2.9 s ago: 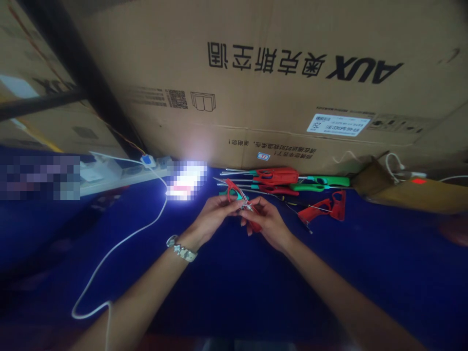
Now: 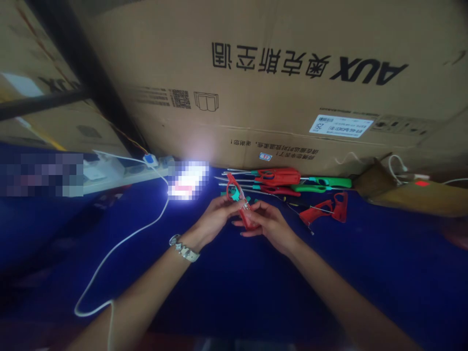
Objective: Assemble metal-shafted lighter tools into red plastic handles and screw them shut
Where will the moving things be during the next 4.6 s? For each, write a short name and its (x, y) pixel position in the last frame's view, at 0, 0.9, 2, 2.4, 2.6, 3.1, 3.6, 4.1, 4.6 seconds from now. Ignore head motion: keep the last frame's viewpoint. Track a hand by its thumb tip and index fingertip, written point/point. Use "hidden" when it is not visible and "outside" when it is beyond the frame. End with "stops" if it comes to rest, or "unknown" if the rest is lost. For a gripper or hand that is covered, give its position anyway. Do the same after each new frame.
red lighter handle body with green trigger: (244, 205) (245, 212) (249, 220) (249, 220) (249, 221) (248, 218) (247, 214) (248, 217) (250, 222)
metal lighter shaft: hidden (248, 186) (275, 159) (269, 163) (271, 163) (273, 160) (274, 162) (274, 163) (268, 165)
left hand: (248, 202)/(247, 203) (254, 206)/(251, 207) (260, 214)/(254, 217) (257, 212)/(254, 218) (257, 211)/(254, 218) (257, 210)/(252, 217) (255, 210)/(251, 215) (255, 211)/(252, 218) (261, 215)/(257, 217)
right hand: (246, 212)/(250, 213) (255, 179)/(252, 189) (266, 164)/(272, 168) (266, 167)/(268, 170) (268, 166)/(269, 170) (267, 167)/(269, 167) (268, 169)/(271, 169) (267, 171)/(271, 169) (259, 183)/(264, 162)

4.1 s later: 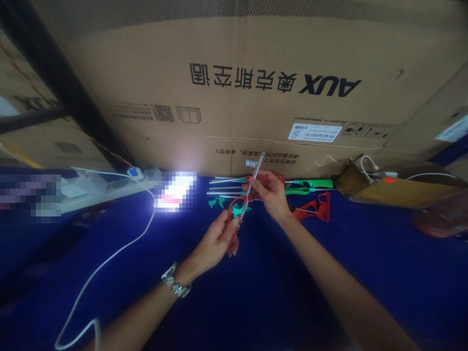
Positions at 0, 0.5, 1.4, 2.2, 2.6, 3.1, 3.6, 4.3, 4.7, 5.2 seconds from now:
red lighter handle body with green trigger: (235, 224) (237, 230) (227, 247) (263, 242) (257, 209) (248, 206) stops
metal lighter shaft: (257, 171) (251, 173) (231, 181) (229, 187) (216, 184) (205, 188) stops
red plastic handle cover half: (277, 180) (277, 180) (277, 180) (277, 180) (262, 182) (260, 180) (246, 207) stops
left hand: (240, 218)/(240, 225) (247, 222)/(244, 223) (234, 211)/(235, 216) (249, 214)/(248, 209) (237, 192)/(234, 193) (227, 192)/(220, 196) (228, 197)/(222, 196) (233, 200)/(230, 197) (227, 195)/(231, 195) (228, 190)/(234, 194)
right hand: (250, 179)/(255, 176) (243, 190)/(248, 170) (226, 201)/(230, 191) (236, 204)/(235, 203) (264, 185)/(264, 175) (262, 187)/(260, 183) (238, 217)/(239, 197) stops

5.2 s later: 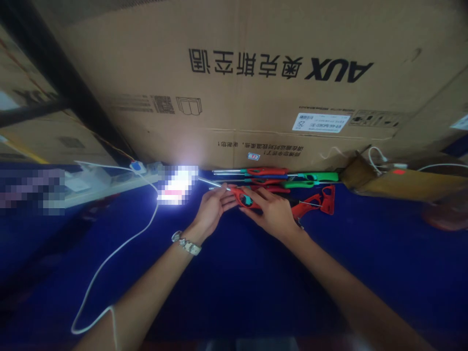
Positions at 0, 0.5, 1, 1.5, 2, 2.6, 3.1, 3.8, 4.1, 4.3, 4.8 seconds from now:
red lighter handle body with green trigger: (249, 202) (248, 202) (249, 199) (250, 198) (251, 200) (246, 202) (244, 198) (239, 198) stops
metal lighter shaft: (211, 182) (210, 182) (212, 180) (213, 182) (211, 176) (202, 170) (198, 163) (193, 164) stops
red plastic handle cover half: (249, 198) (248, 198) (249, 196) (249, 195) (252, 197) (246, 199) (245, 195) (239, 196) stops
left hand: (231, 183)/(236, 187) (232, 182)/(238, 187) (241, 191)/(240, 186) (242, 192)/(240, 187) (233, 186)/(233, 180) stops
right hand: (242, 207)/(242, 187) (242, 207)/(243, 187) (243, 204)/(243, 186) (246, 201)/(245, 185) (251, 204)/(252, 204) (248, 207)/(247, 211) (249, 208)/(251, 213) (248, 207)/(248, 202) stops

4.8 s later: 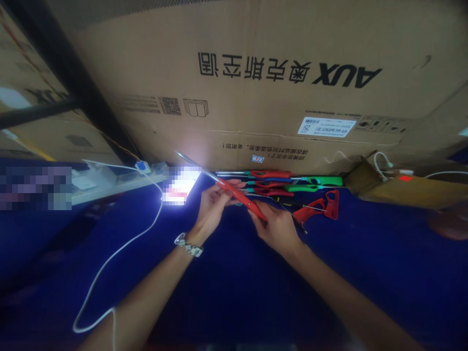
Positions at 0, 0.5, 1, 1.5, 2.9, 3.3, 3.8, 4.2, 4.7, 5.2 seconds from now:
red lighter handle body with green trigger: (242, 201) (242, 201) (242, 201) (242, 201) (235, 222) (237, 220) (235, 221) (236, 220) (239, 222) (244, 221)
metal lighter shaft: (197, 165) (197, 165) (197, 165) (197, 165) (258, 168) (258, 167) (256, 168) (258, 171) (258, 169) (248, 161)
red plastic handle cover half: (243, 199) (243, 199) (243, 199) (243, 199) (236, 222) (238, 220) (237, 221) (238, 220) (240, 222) (245, 221)
left hand: (237, 187)/(240, 182) (236, 187)/(240, 183) (236, 187)/(240, 183) (237, 187)/(240, 183) (242, 187)/(246, 209) (241, 185)/(244, 211) (241, 186)/(245, 214) (244, 189)/(245, 210) (247, 192)/(247, 203) (245, 190)/(247, 201)
right hand: (253, 210)/(251, 206) (252, 211)/(251, 206) (252, 210)/(251, 205) (252, 211)/(251, 205) (247, 203)/(251, 210) (245, 202)/(248, 207) (243, 204)/(246, 209) (241, 205)/(245, 209) (242, 206)/(243, 215) (245, 209)/(245, 216)

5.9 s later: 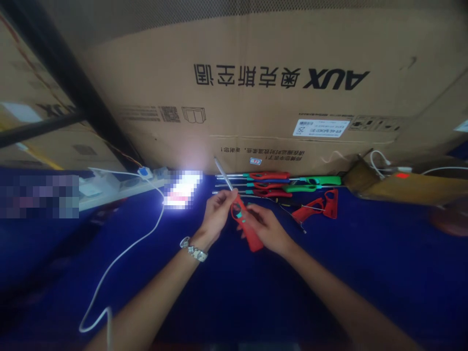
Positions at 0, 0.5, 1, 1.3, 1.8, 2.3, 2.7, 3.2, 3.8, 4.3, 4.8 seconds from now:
red lighter handle body with green trigger: (246, 224) (250, 203) (251, 226) (261, 226) (254, 222) (255, 222) (253, 221) (250, 210) (240, 208) (246, 217) (248, 218)
metal lighter shaft: (224, 174) (208, 171) (197, 217) (206, 214) (195, 216) (198, 215) (196, 214) (201, 195) (193, 200) (189, 207) (193, 208)
red plastic handle cover half: (246, 223) (251, 201) (251, 223) (261, 224) (254, 220) (255, 221) (253, 220) (250, 209) (240, 206) (246, 215) (248, 216)
black and yellow screwdriver: (282, 204) (282, 204) (282, 204) (282, 203) (283, 202) (285, 189) (275, 173) (266, 192) (248, 204) (275, 191) (275, 191)
left hand: (239, 189)/(237, 201) (233, 186)/(238, 186) (237, 230)/(248, 220) (244, 226)/(251, 221) (237, 221)/(242, 215) (239, 221)/(244, 216) (235, 219)/(240, 212) (236, 206)/(237, 208) (235, 211)/(236, 212) (232, 219)/(235, 212) (238, 208)/(236, 210)
right hand: (239, 211)/(239, 218) (254, 209)/(246, 196) (261, 232)/(249, 218) (277, 216)/(264, 208) (278, 201)/(280, 197) (275, 188)/(272, 183) (291, 166)/(288, 163) (274, 183)/(277, 178) (249, 201)/(254, 196) (278, 186)/(284, 183) (277, 187)/(283, 184)

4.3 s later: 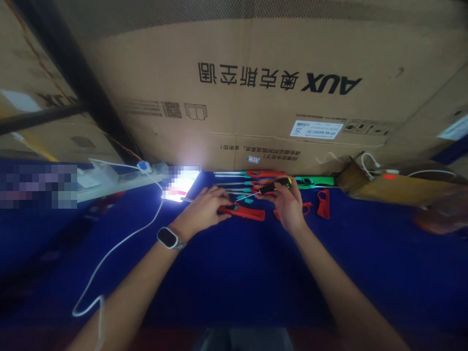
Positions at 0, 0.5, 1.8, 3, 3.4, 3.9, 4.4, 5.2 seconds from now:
metal lighter shaft: (189, 200) (193, 200) (193, 200) (193, 200) (193, 200) (206, 203) (209, 203) (187, 216)
black and yellow screwdriver: (271, 187) (271, 187) (270, 185) (270, 185) (271, 181) (280, 179) (287, 173) (268, 173)
left hand: (230, 214)/(233, 207) (235, 203)/(233, 205) (233, 202)/(233, 208) (234, 200)/(235, 206) (238, 203)/(239, 209) (247, 202)/(249, 207) (258, 219)/(260, 211) (249, 213)/(249, 208)
right hand: (275, 182)/(280, 180) (274, 183)/(279, 180) (271, 180)/(276, 180) (273, 177)/(278, 177) (255, 186)/(260, 185) (258, 184)/(257, 192) (267, 183)/(269, 192) (249, 187)/(254, 192)

